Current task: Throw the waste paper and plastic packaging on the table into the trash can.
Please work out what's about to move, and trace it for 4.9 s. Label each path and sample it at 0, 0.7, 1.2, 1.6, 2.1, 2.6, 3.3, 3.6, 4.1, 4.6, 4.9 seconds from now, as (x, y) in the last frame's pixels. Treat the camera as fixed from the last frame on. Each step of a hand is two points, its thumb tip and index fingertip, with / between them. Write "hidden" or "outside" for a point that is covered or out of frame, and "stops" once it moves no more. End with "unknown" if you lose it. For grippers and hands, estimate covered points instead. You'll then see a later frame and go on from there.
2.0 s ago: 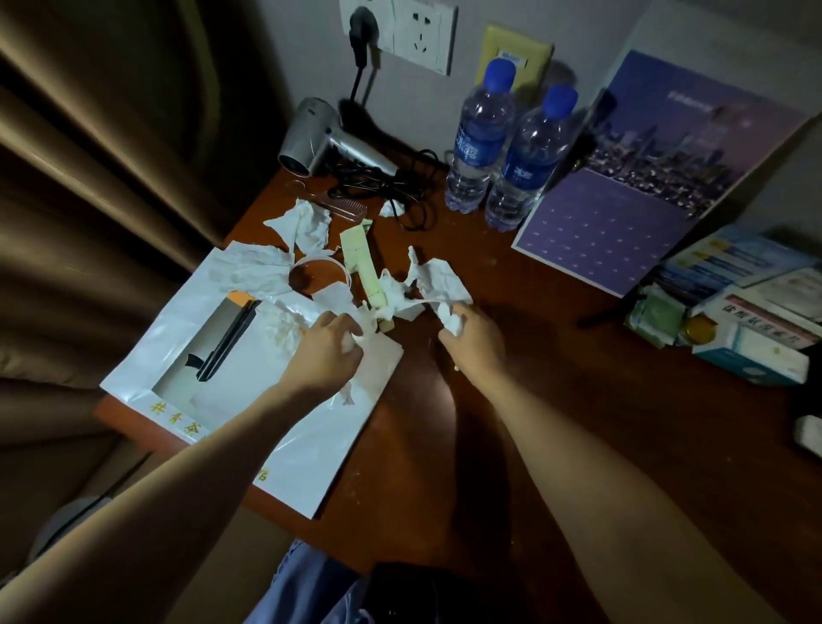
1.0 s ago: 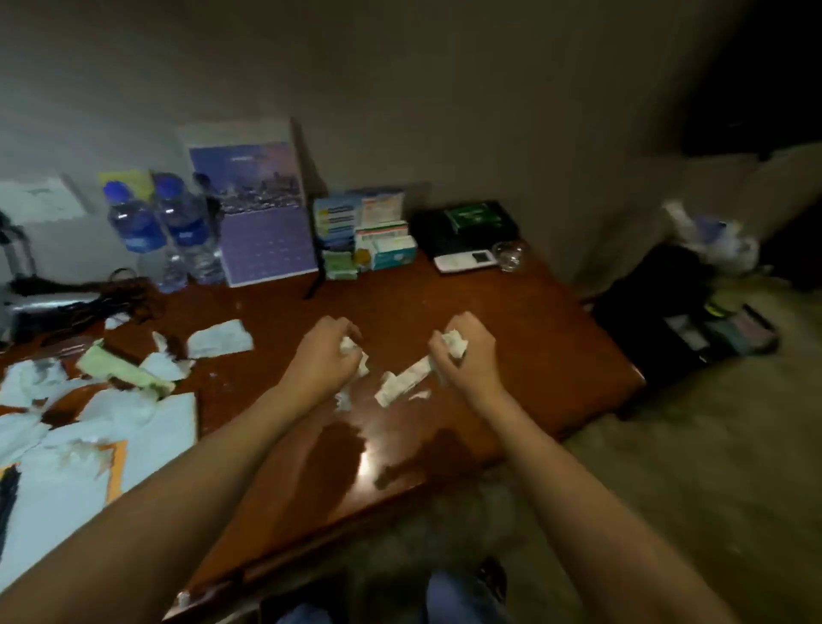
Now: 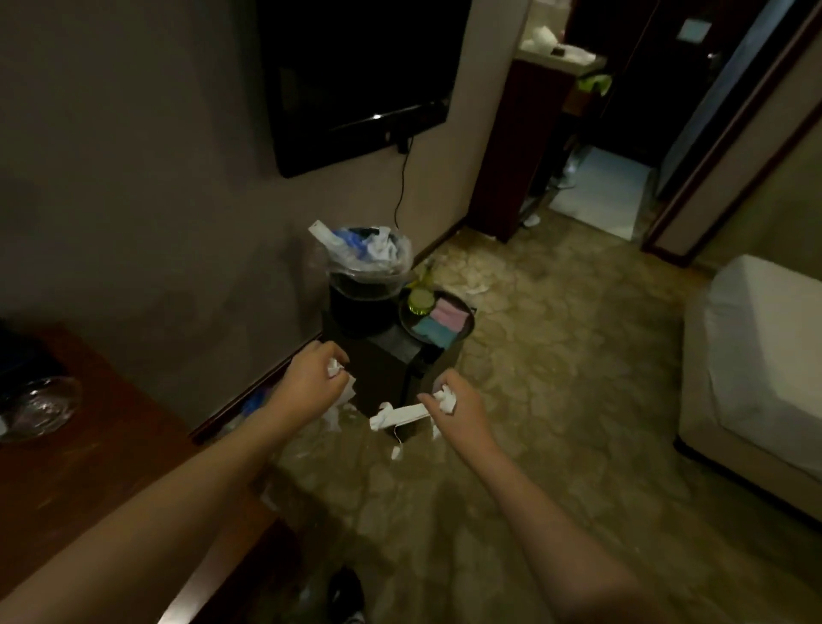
long white paper wrapper: (414, 412) (434, 236) (395, 227) (378, 247) (376, 246) hidden hidden hidden hidden hidden hidden
crumpled white tissue: (339, 385) (379, 229) (358, 238) (346, 243) hidden hidden hidden hidden hidden hidden hidden
left hand: (344, 364)/(348, 354) (383, 223)/(377, 212) (358, 228)/(350, 211) (350, 249)/(345, 237) (363, 256)/(358, 253) (365, 214)/(356, 209) (202, 400)/(146, 404) outside unknown
right hand: (421, 395)/(433, 394) (436, 235)/(448, 233) (396, 224)/(397, 220) (375, 244)/(377, 244) (367, 253)/(374, 245) (396, 214)/(395, 206) (248, 353)/(225, 339) outside outside unknown

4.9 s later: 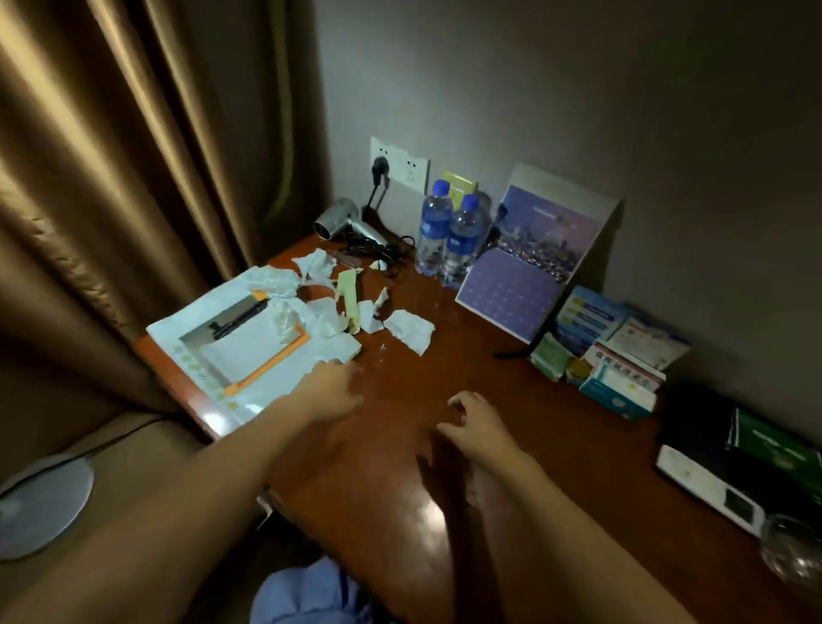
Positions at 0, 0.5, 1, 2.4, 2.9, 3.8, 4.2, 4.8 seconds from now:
flat white tissue piece: (410, 329) (404, 323) (404, 338) (366, 310) (368, 318) hidden hidden hidden
pale green packaging: (348, 297) (348, 297) (348, 297) (350, 290) (355, 289) (450, 334) outside hidden
large wrinkled white tissue: (272, 280) (272, 280) (272, 280) (263, 271) (278, 274) (403, 291) (633, 491) outside
left hand: (363, 390)/(362, 367) (330, 320)/(334, 299) (329, 309)/(334, 308) (297, 281)/(288, 270) (282, 281)/(276, 265) (407, 285)/(404, 294) (641, 506)/(648, 481) outside
right hand: (438, 420)/(445, 401) (396, 320)/(406, 310) (401, 320)/(404, 317) (345, 294)/(365, 293) (357, 303)/(368, 300) (455, 320)/(452, 319) (704, 595)/(761, 613) unknown

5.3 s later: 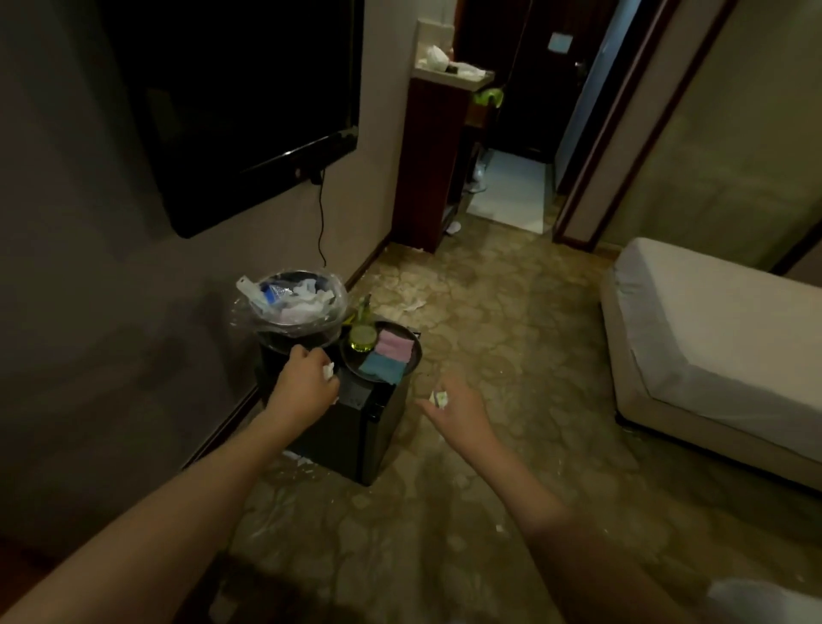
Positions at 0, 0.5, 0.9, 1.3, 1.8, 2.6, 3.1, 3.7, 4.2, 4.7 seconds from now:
pale green packaging: (439, 400) (392, 279) (337, 278) (306, 279) (309, 301) (301, 291) (301, 291) hidden hidden hidden
large wrinkled white tissue: (327, 372) (310, 282) (288, 289) (280, 300) (288, 312) (281, 258) hidden hidden hidden hidden
left hand: (337, 373)/(327, 359) (316, 282)/(305, 274) (293, 287)/(282, 283) (284, 297)/(273, 296) (292, 309)/(281, 307) (284, 261)/(265, 253) (220, 391)/(180, 392) unknown
right hand: (417, 396)/(429, 393) (384, 284)/(390, 279) (336, 284)/(331, 276) (302, 282)/(304, 277) (304, 303)/(306, 296) (318, 261)/(317, 247) (252, 350)/(230, 330) outside unknown

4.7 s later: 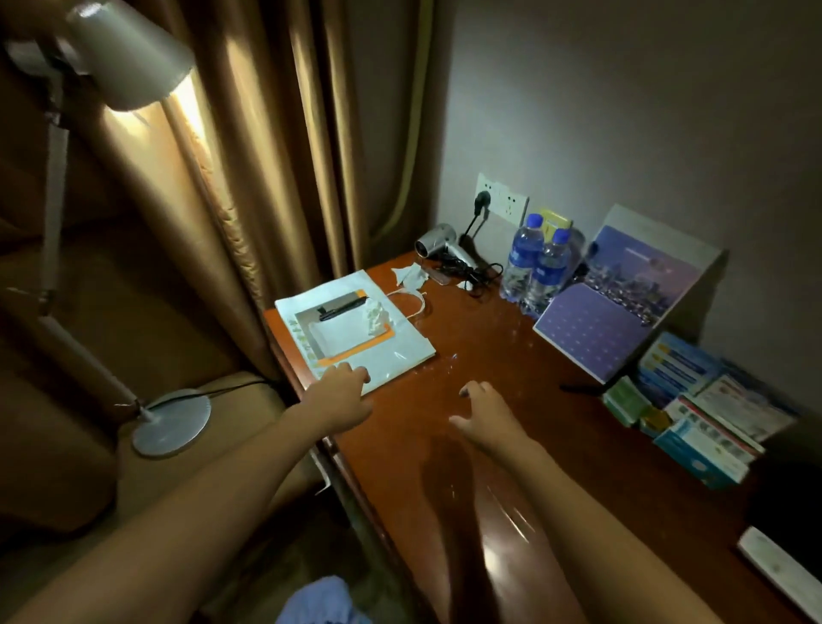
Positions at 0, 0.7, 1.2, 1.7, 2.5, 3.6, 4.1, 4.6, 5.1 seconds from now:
pointed crumpled white tissue: (410, 277) (410, 277) (410, 277) (412, 277) (411, 282) (393, 337) (492, 446) outside hidden
tiny white tissue wad: (465, 286) (465, 286) (465, 286) (464, 284) hidden (466, 370) (506, 421) outside hidden
left hand: (372, 395)/(366, 371) (379, 324)/(382, 299) (391, 306)/(387, 305) (401, 271)/(404, 259) (398, 260)/(393, 273) (401, 320)/(392, 330) (445, 339)/(431, 355) outside unknown
right hand: (450, 412)/(457, 387) (424, 336)/(432, 330) (429, 329)/(429, 324) (444, 289)/(458, 268) (421, 288)/(418, 270) (451, 357)/(456, 358) (496, 409)/(495, 411) outside unknown

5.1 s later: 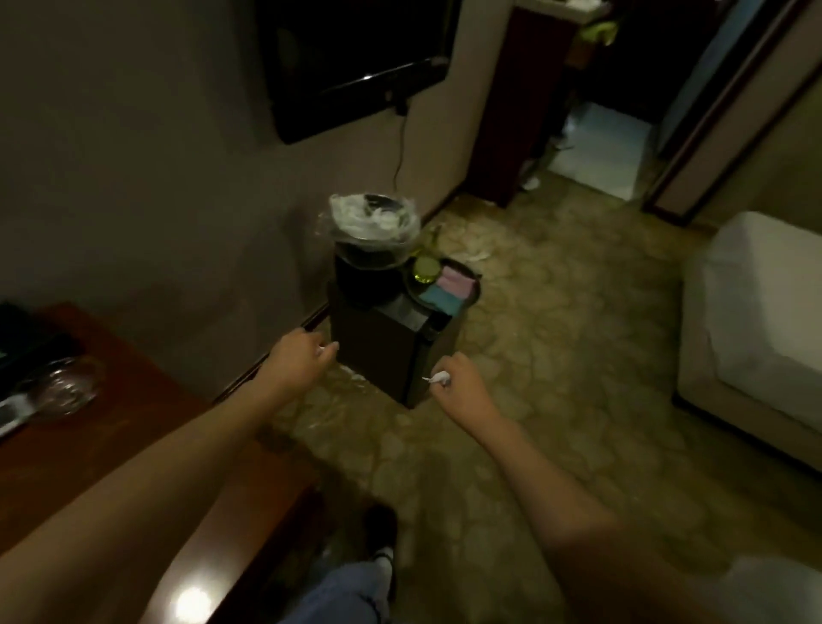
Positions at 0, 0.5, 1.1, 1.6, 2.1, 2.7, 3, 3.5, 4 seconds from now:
pointed crumpled white tissue: (324, 349) (404, 229) (380, 185) hidden hidden hidden hidden hidden hidden
tiny white tissue wad: (439, 378) (485, 246) (426, 178) (384, 196) hidden hidden hidden hidden hidden
left hand: (335, 341)/(326, 362) (413, 225)/(400, 241) (386, 179)/(378, 192) (357, 197)/(352, 207) (374, 197)/(364, 214) (360, 187)/(346, 188) (337, 222)/(313, 221) (304, 332)/(272, 346) outside
right hand: (434, 383)/(433, 382) (482, 247)/(480, 245) (426, 182)/(420, 180) (383, 201)/(380, 200) (382, 211)/(380, 212) (392, 179)/(384, 175) (368, 200)/(351, 194) (320, 275)/(296, 271) (242, 520)/(210, 526)

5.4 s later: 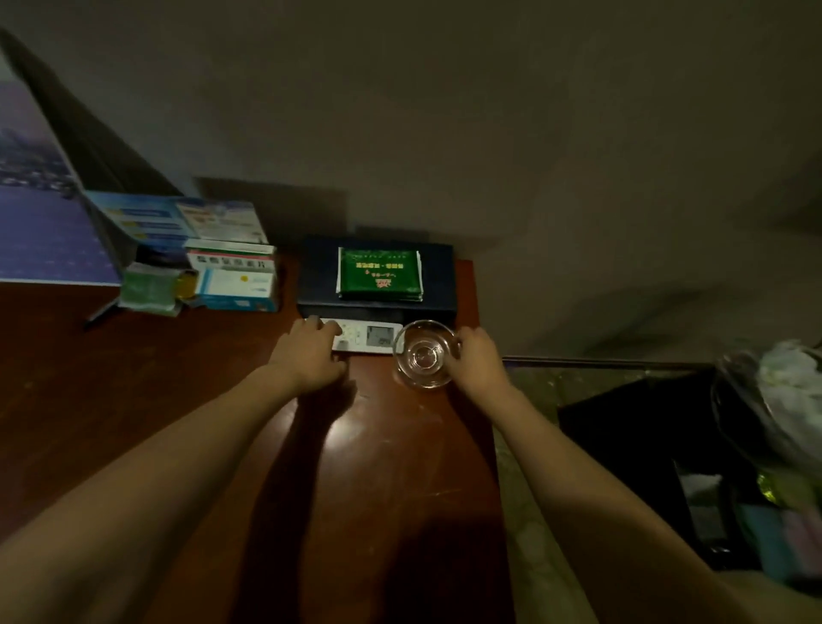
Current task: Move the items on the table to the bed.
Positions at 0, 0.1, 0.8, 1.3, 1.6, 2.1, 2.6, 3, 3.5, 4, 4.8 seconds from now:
white remote control: (353, 336) (354, 337) (343, 357) (399, 395) (572, 564) outside hidden hidden hidden hidden hidden
clear glass ashtray: (426, 354) (426, 355) (423, 371) (471, 452) outside hidden hidden hidden hidden hidden hidden
left hand: (347, 357)/(338, 323) (349, 353)/(342, 317) (336, 380)/(326, 346) (383, 428)/(377, 385) (552, 609)/(552, 537) outside unknown
right hand: (451, 354)/(456, 343) (451, 350)/(461, 328) (449, 359)/(442, 354) (510, 466)/(503, 449) outside unknown

